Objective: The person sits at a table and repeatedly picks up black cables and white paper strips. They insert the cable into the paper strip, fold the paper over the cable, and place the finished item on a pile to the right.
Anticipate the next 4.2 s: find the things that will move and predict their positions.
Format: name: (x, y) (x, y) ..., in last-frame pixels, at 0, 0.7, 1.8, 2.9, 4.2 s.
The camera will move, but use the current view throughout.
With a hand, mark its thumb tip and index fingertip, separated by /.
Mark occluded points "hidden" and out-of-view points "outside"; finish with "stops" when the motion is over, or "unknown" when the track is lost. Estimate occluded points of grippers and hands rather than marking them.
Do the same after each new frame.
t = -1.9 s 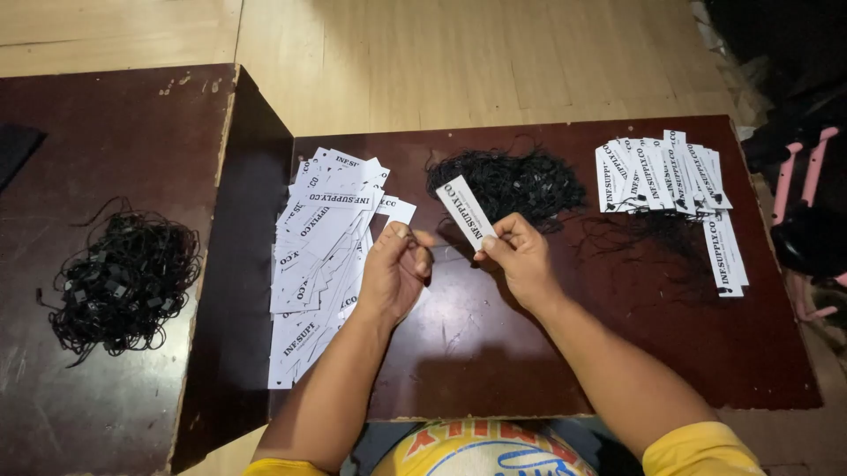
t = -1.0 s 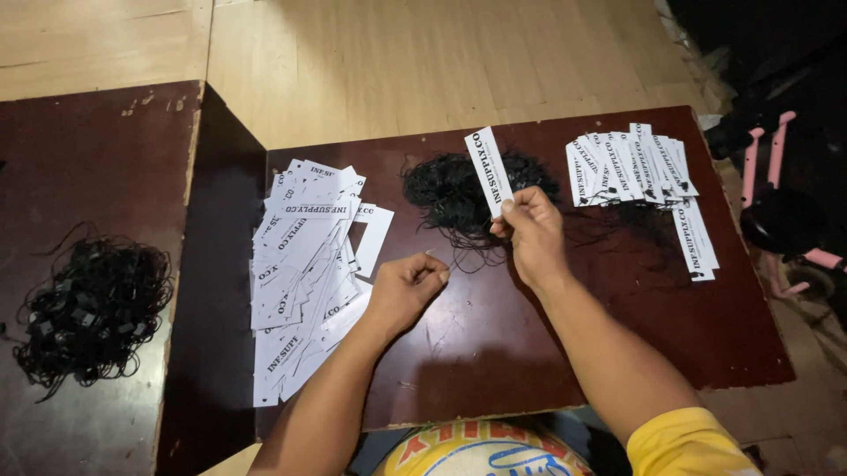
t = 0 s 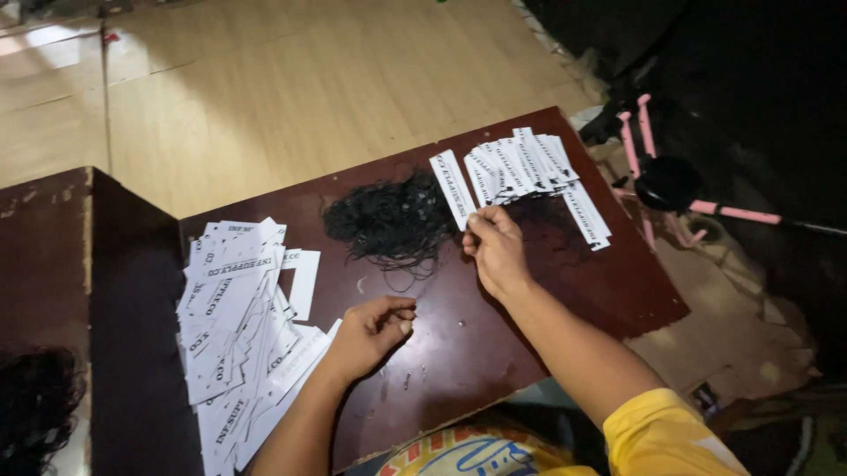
white printed paper tag: (453, 189) (591, 184) (572, 206) stops
thin black cord: (466, 246) (581, 242) (567, 249) hidden hidden
left hand: (409, 327)/(416, 305) (405, 320)/(409, 300) (392, 297)/(395, 285) (389, 261)/(389, 251) (438, 295)/(425, 259)
right hand: (469, 218)/(475, 217) (595, 214)/(605, 209) (578, 230)/(576, 220) (437, 250)/(435, 247) (444, 249)/(445, 247)

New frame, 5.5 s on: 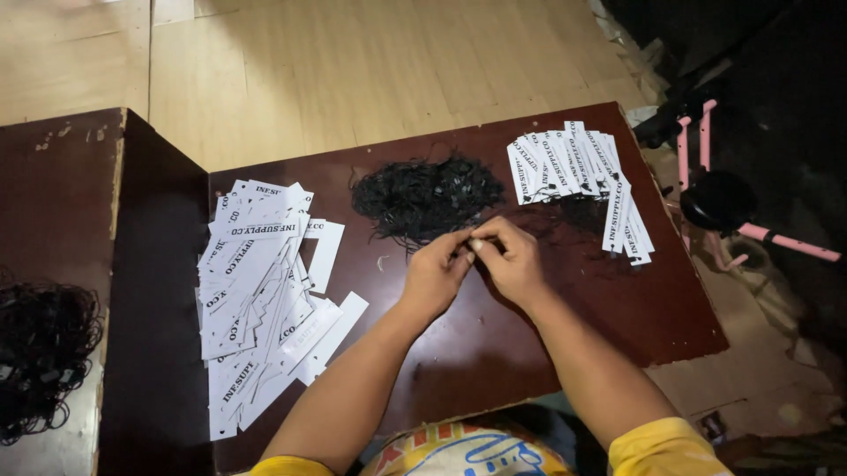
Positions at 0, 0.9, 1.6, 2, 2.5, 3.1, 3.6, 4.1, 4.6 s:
thin black cord: (468, 243) (522, 223) (522, 217) (471, 261) (447, 254) (455, 260) (451, 262) (444, 266) (443, 281)
left hand: (471, 256)/(473, 233) (427, 235)/(424, 240) (405, 224)/(400, 227) (427, 235)/(429, 225) (452, 256)/(451, 240) (452, 257)/(458, 251) (448, 258)/(455, 235) (400, 249)/(398, 238) (279, 248)/(262, 224)
right hand: (475, 240)/(473, 233) (536, 214)/(530, 206) (543, 213)/(538, 205) (479, 261)/(471, 264) (454, 263)/(449, 249) (462, 252)/(465, 261) (453, 264)/(454, 261) (452, 262)/(451, 269) (446, 274)/(447, 284)

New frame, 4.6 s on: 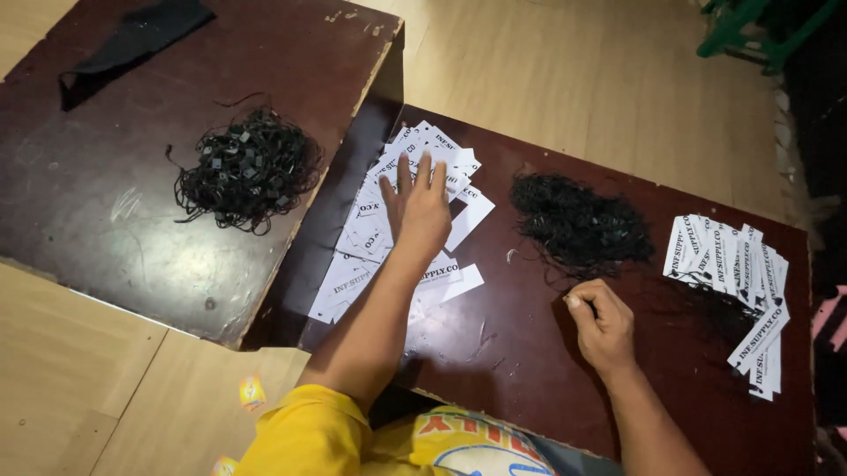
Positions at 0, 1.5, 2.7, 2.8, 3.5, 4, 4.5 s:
white printed paper tag: (431, 178) (447, 177) (499, 219) (500, 217) (509, 219) (496, 238) (506, 327)
thin black cord: (566, 299) (473, 270) (507, 266) (509, 266) (509, 257) (514, 253) (528, 250)
left hand: (440, 192)/(439, 165) (449, 197)/(442, 171) (500, 220)/(486, 223) (498, 216)/(487, 201) (498, 227)/(504, 224) (484, 197)/(507, 224) (510, 274)/(511, 266)
right hand: (574, 295)/(569, 303) (484, 261)/(481, 270) (518, 250)/(518, 248) (523, 247)/(523, 245) (528, 242)/(527, 246) (527, 246)/(524, 252) (543, 239)/(541, 243)

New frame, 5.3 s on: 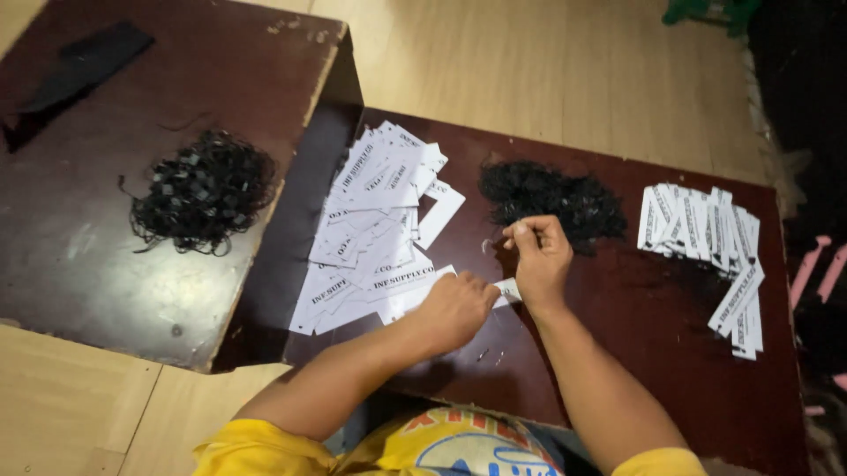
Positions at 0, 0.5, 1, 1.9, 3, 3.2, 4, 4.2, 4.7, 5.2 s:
white printed paper tag: (487, 296) (461, 280) (465, 280) (485, 232) (481, 261) (480, 262) (473, 269) (466, 270) stops
thin black cord: (504, 239) (501, 240) (499, 243) (497, 241) (498, 245) (497, 246) (494, 244) (488, 247) stops
left hand: (481, 309)/(485, 301) (458, 284)/(461, 278) (452, 288)/(456, 276) (484, 244)/(491, 198) (492, 250)/(499, 223) (494, 248)/(496, 223) (494, 244)/(496, 234) (487, 237)/(492, 239) stops
right hand: (520, 224)/(519, 227) (519, 224)/(518, 228) (517, 225)/(518, 229) (507, 231)/(505, 238) (506, 232)/(503, 241) (504, 232)/(501, 242) (501, 236)/(498, 243) (494, 239)/(494, 243) (489, 244)/(493, 243) (486, 245)/(489, 248)

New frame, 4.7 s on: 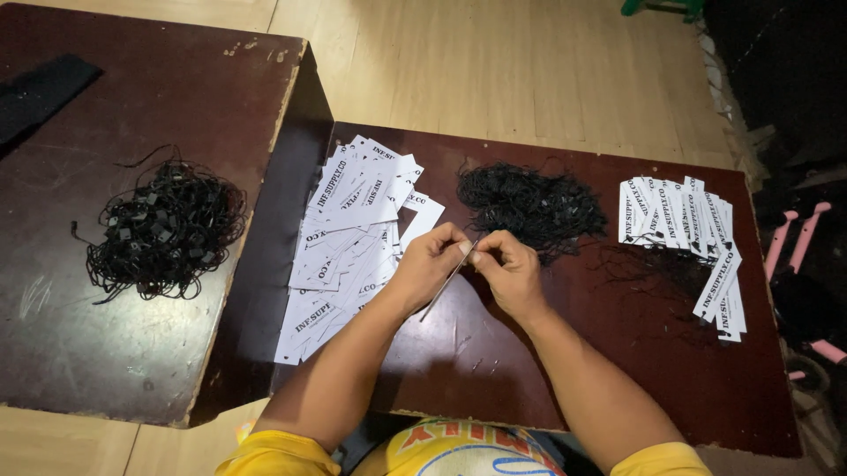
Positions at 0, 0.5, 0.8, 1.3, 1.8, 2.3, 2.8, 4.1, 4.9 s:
white printed paper tag: (447, 282) (450, 282) (455, 281) (452, 285) (455, 287) (453, 254) (450, 246) (539, 208) (521, 221)
thin black cord: (468, 258) (471, 260) (473, 261) (468, 262) (472, 263) (473, 264) (464, 269) (503, 254) (497, 268)
left hand: (468, 245)/(470, 250) (471, 247)/(470, 250) (470, 246)/(470, 248) (464, 247)/(465, 250) (464, 244)/(466, 250) (461, 238)/(464, 248) (453, 235)/(454, 241) (477, 252)/(473, 255) (485, 270)/(481, 259)
right hand: (473, 252)/(476, 251) (470, 253)/(473, 256) (478, 247)/(478, 255) (475, 253)/(477, 243) (482, 245)/(475, 235) (484, 242)/(484, 243) (464, 255)/(465, 246) (537, 234)/(533, 230) (520, 249)/(522, 243)

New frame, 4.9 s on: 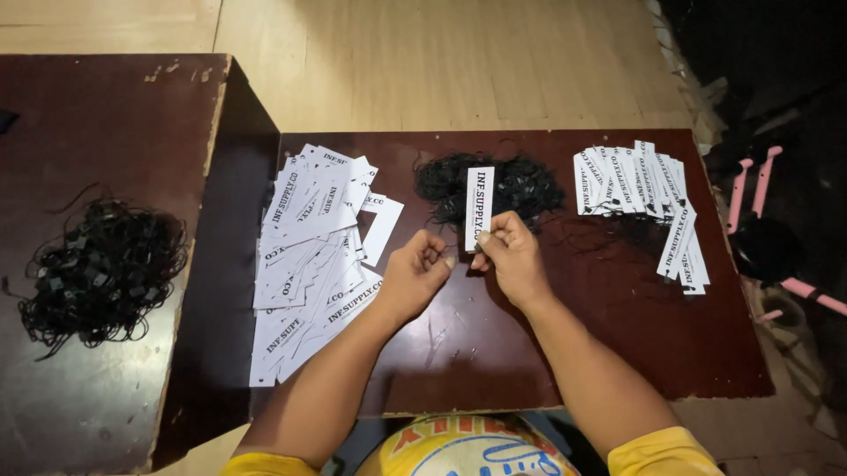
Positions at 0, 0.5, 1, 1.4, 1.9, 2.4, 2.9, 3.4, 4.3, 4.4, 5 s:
white printed paper tag: (479, 209) (485, 207) (517, 190) (578, 207) (620, 229) (668, 233) (688, 241) (678, 246) stops
thin black cord: (462, 259) (464, 257) (494, 248) (549, 255) (588, 273) (628, 273) (651, 283) hidden hidden hidden hidden
left hand: (449, 264)/(443, 253) (446, 257)/(441, 255) (466, 283)/(464, 268) (472, 279)/(473, 268) (523, 270)/(530, 254) (520, 283)/(530, 267) (526, 288)/(532, 271) (525, 287)/(531, 271) (472, 225)/(477, 217) (472, 225)/(473, 215) (501, 284)/(501, 255)
right hand: (482, 237)/(483, 231) (488, 230)/(488, 230) (517, 216)/(516, 211) (569, 235)/(575, 226) (607, 257)/(613, 246) (646, 260)/(663, 251) (681, 270)/(692, 259) (686, 268)/(696, 260) (543, 234)/(536, 221) (543, 220)/(532, 211) (539, 240)/(541, 235)

